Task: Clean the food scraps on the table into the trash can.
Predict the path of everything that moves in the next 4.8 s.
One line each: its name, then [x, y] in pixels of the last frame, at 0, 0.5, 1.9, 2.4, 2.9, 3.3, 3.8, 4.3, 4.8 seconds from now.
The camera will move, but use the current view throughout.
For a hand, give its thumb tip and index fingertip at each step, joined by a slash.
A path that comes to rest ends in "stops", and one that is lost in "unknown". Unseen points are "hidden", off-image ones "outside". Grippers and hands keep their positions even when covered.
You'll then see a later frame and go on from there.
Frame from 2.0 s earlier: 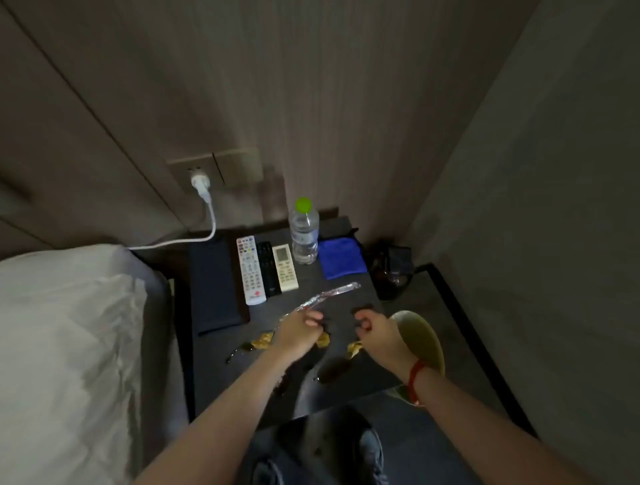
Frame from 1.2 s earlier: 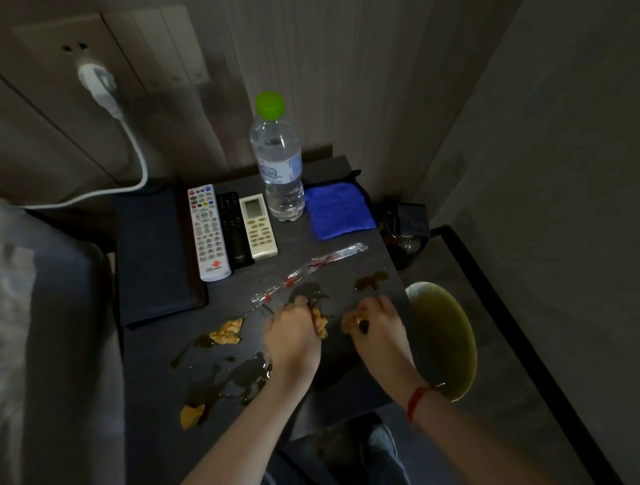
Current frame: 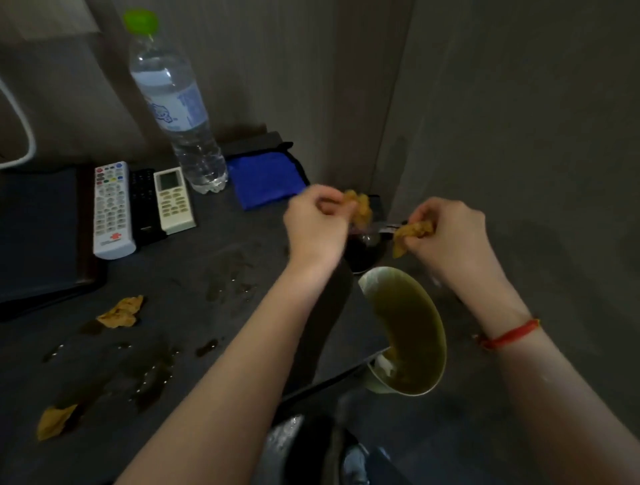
yellow food scrap: [410, 234] [433, 306] hidden hidden hidden hidden hidden hidden hidden
yellow food scrap: [121, 313] [121, 313] [115, 317] [117, 315] [103, 346] [218, 295] hidden hidden hidden
yellow food scrap: [55, 421] hidden [58, 418] [77, 404] [83, 343] hidden hidden hidden hidden
clear plastic wrapper: [385, 230] [437, 330] hidden hidden hidden hidden hidden hidden hidden
left hand: [352, 202]/[349, 194] [409, 284]/[403, 280] [46, 418]/[37, 391] [60, 406]/[53, 382] [84, 349]/[84, 345] [198, 299]/[214, 289] [412, 287]/[412, 277] [410, 284]/[410, 264] [185, 256]/[198, 233]
right hand: [406, 232]/[407, 226] [426, 310]/[429, 308] [119, 315]/[103, 289] [108, 313]/[106, 292] [93, 337]/[87, 342] [197, 300]/[210, 280] [412, 293]/[417, 285] [407, 287]/[407, 281] [310, 251]/[302, 241]

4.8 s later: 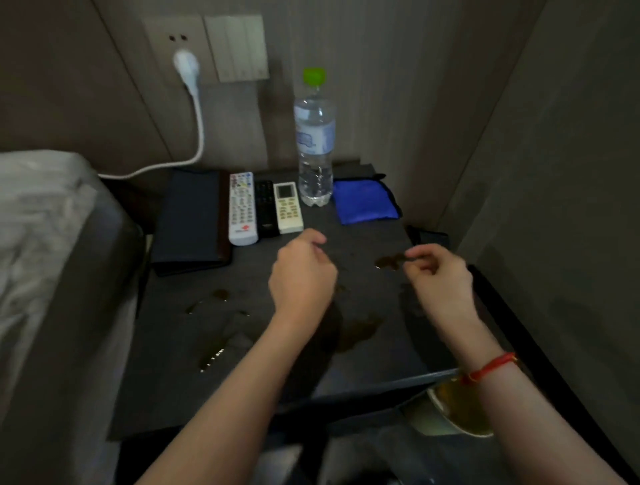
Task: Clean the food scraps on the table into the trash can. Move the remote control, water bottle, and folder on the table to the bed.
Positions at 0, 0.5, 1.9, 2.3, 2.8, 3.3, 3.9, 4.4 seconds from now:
dark leather folder: [193, 220] [193, 220] [174, 229] [175, 232] [176, 236] [119, 230] outside outside
white TV remote with colored buttons: [242, 208] [242, 208] [237, 204] [242, 213] [237, 217] [189, 205] outside outside
left hand: [314, 248]/[323, 232] [153, 249]/[148, 239] [147, 248]/[151, 251] [147, 255]/[153, 258] [149, 258]/[149, 263] [68, 273]/[74, 273] outside unknown
right hand: [409, 263]/[404, 253] [226, 248]/[239, 243] [225, 216]/[246, 208] [220, 245]/[248, 221] [227, 242]/[245, 221] [177, 237]/[186, 222] outside outside

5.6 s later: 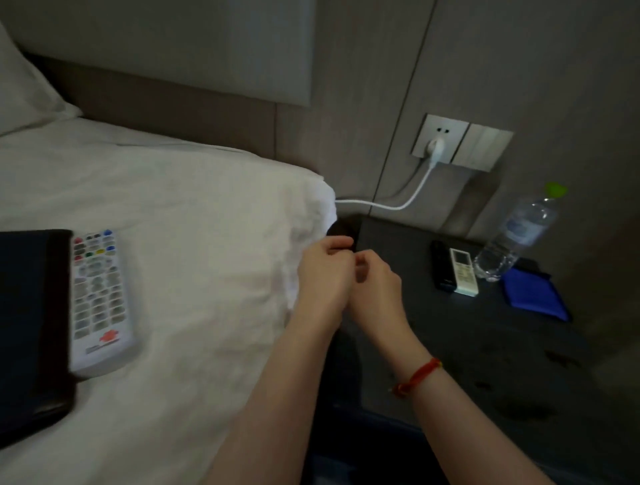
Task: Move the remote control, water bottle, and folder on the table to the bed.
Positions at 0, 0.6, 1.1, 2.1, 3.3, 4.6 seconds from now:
black remote: [442, 265] [442, 265] [443, 260] [357, 222] [140, 251] hidden
small white air-conditioner remote: [463, 272] [463, 272] [466, 271] [394, 207] [182, 243] [174, 251]
left hand: [345, 257]/[354, 236] [440, 281]/[432, 273] [442, 279]/[433, 274] [377, 235]/[354, 216] [143, 252]/[118, 249] [458, 226]/[458, 222]
right hand: [346, 267]/[344, 271] [479, 289]/[479, 274] [463, 282]/[468, 274] [388, 226]/[400, 200] [168, 256]/[183, 231] [478, 229]/[481, 216]

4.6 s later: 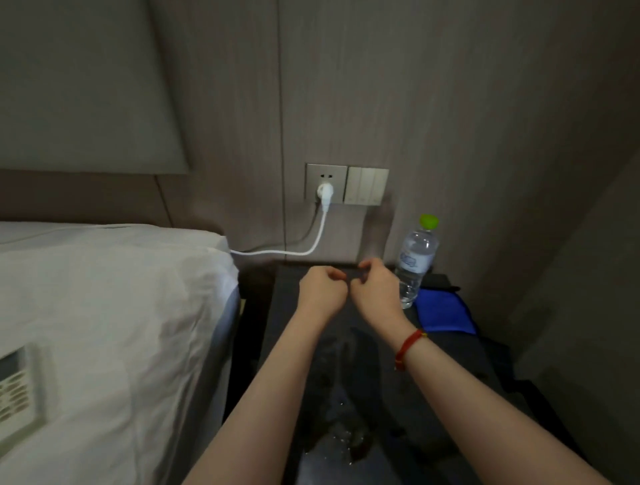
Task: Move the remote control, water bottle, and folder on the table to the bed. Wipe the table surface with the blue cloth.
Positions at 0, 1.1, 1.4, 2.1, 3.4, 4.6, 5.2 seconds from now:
clear water bottle with green cap: [415, 262] [417, 265] [396, 260] [154, 299] [32, 321] hidden hidden
blue cloth with black trim: [444, 311] [444, 311] [444, 311] [444, 311] [444, 311] [442, 309] [433, 320]
left hand: [338, 282]/[342, 274] [422, 296]/[409, 261] [407, 300]/[387, 260] [185, 301]/[180, 303] [67, 333]/[59, 322] [433, 328]/[440, 311] [417, 309]/[420, 291]
right hand: [358, 280]/[362, 264] [401, 267]/[421, 255] [378, 257]/[398, 247] [181, 319]/[195, 292] [45, 394]/[69, 327] [464, 320]/[472, 322] [445, 308]/[446, 301]

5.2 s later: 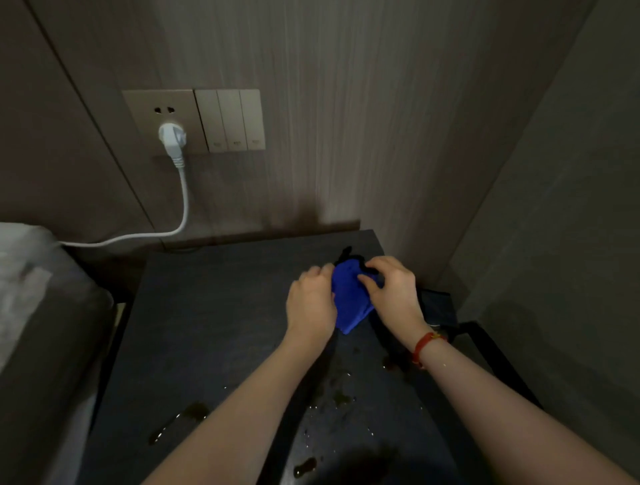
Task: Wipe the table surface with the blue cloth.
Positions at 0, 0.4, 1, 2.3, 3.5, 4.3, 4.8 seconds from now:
blue cloth with black trim: [352, 293] [333, 272] [278, 255] [235, 318] [211, 279] [201, 371] [199, 427]
left hand: [327, 284]/[330, 259] [317, 257]/[313, 242] [207, 198]/[224, 194] [214, 308]/[206, 278] [188, 272]/[176, 251] [172, 380]/[156, 344] [165, 441]/[144, 397]
right hand: [363, 276]/[364, 266] [333, 245]/[337, 244] [327, 220]/[335, 226] [224, 315]/[237, 283] [195, 274]/[204, 250] [180, 385]/[194, 342] [176, 450]/[190, 395]

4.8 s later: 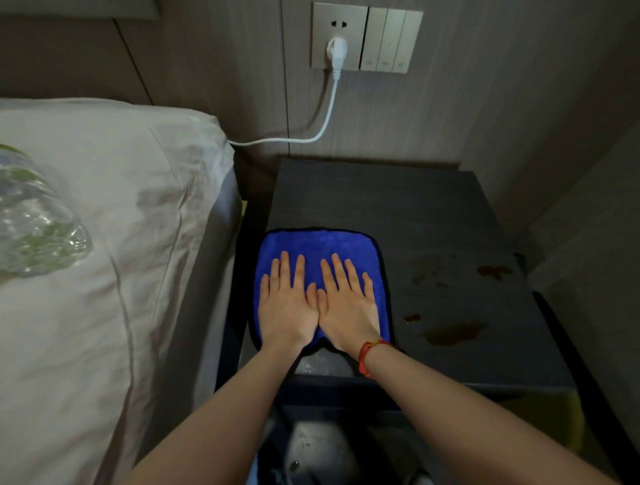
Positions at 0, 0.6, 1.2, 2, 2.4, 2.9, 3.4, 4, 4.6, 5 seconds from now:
blue cloth with black trim: [320, 287] [320, 253] [324, 190] [330, 232] [337, 283] [342, 314] [345, 252] [347, 197] [353, 221] [362, 269]
left hand: [310, 280]/[296, 249] [313, 246]/[299, 220] [317, 181]/[306, 164] [322, 227]/[310, 203] [328, 276]/[314, 246] [333, 305]/[320, 270] [337, 245]/[325, 218] [341, 189]/[330, 170] [346, 215]/[335, 193] [354, 262]/[342, 235]
right hand: [319, 286]/[327, 255] [322, 250]/[328, 226] [325, 184]/[330, 168] [330, 230]/[337, 209] [337, 281]/[345, 252] [343, 311]/[350, 278] [346, 250]/[352, 225] [348, 192]/[354, 175] [352, 220]/[358, 199] [362, 269]/[368, 242]

